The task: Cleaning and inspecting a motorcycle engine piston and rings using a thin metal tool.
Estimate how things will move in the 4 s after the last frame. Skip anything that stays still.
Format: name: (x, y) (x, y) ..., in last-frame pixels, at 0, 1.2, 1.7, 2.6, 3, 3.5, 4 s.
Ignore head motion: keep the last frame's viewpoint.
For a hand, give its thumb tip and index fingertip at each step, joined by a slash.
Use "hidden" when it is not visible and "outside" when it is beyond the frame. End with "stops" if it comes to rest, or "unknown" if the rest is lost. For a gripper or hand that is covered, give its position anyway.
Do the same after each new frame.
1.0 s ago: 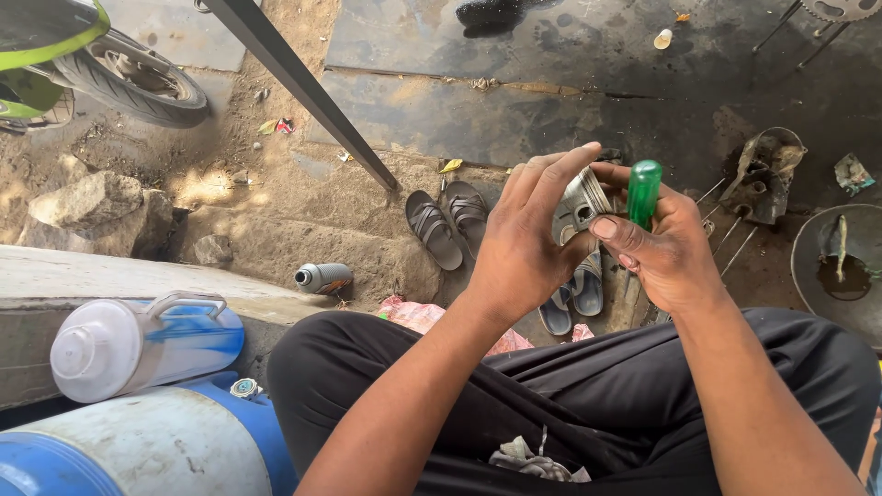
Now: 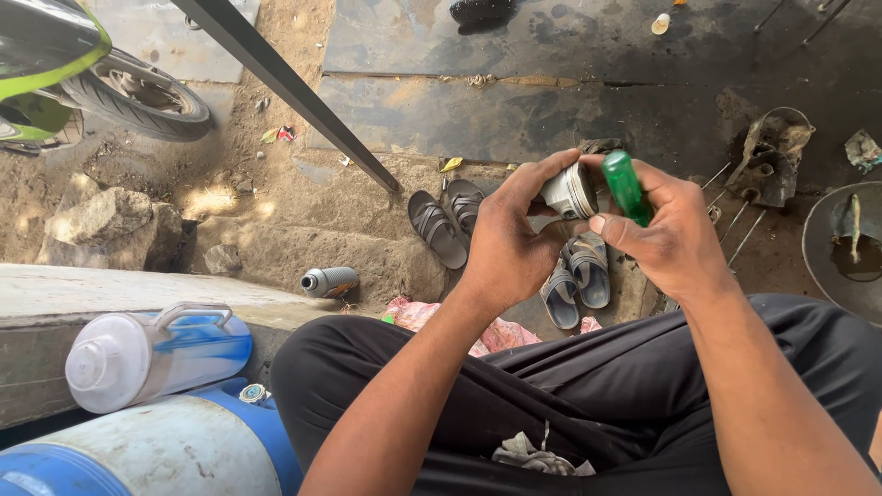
metal engine piston: (571, 192) (584, 198) (569, 187) (557, 185) (563, 203) (566, 223) (571, 252)
left hand: (587, 226)/(580, 147) (570, 228)/(595, 154) (578, 221)/(578, 150) (569, 216)/(558, 141) (577, 239)/(574, 157) (605, 269)/(586, 164) (577, 290)/(586, 223)
right hand: (592, 221)/(587, 167) (617, 190)/(608, 184) (610, 187)/(597, 179) (592, 202)/(581, 184) (592, 219)/(582, 177) (592, 205)/(589, 199) (587, 217)/(584, 213)

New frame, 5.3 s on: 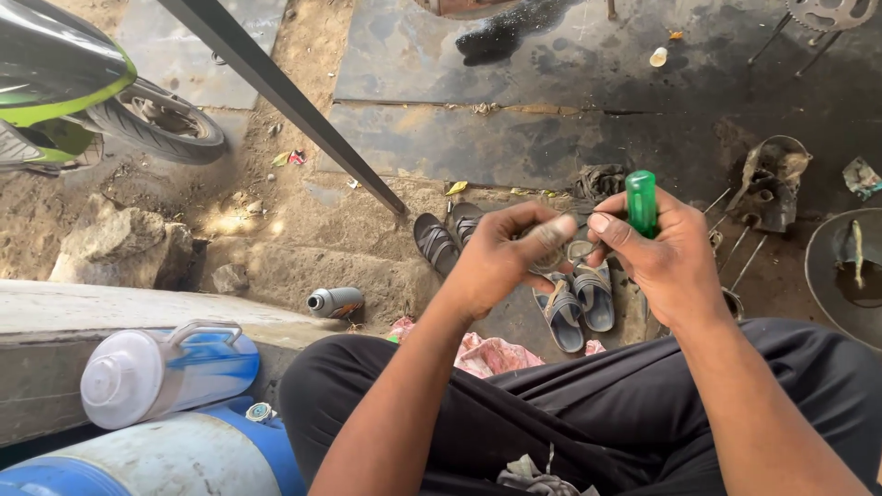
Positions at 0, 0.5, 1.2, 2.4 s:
metal engine piston: (549, 248) (541, 248) (538, 232) (532, 232)
green-handled screwdriver: (642, 209) (608, 236) (610, 232) (590, 249)
thin piston ring: (579, 227) (545, 244) (542, 229) (535, 229)
left hand: (561, 215)/(570, 229) (553, 206)/(567, 224) (520, 211)/(560, 204) (509, 207)/(550, 207)
right hand: (597, 223)/(598, 214) (576, 261)/(575, 194) (575, 247)/(586, 188) (557, 263)/(561, 200)

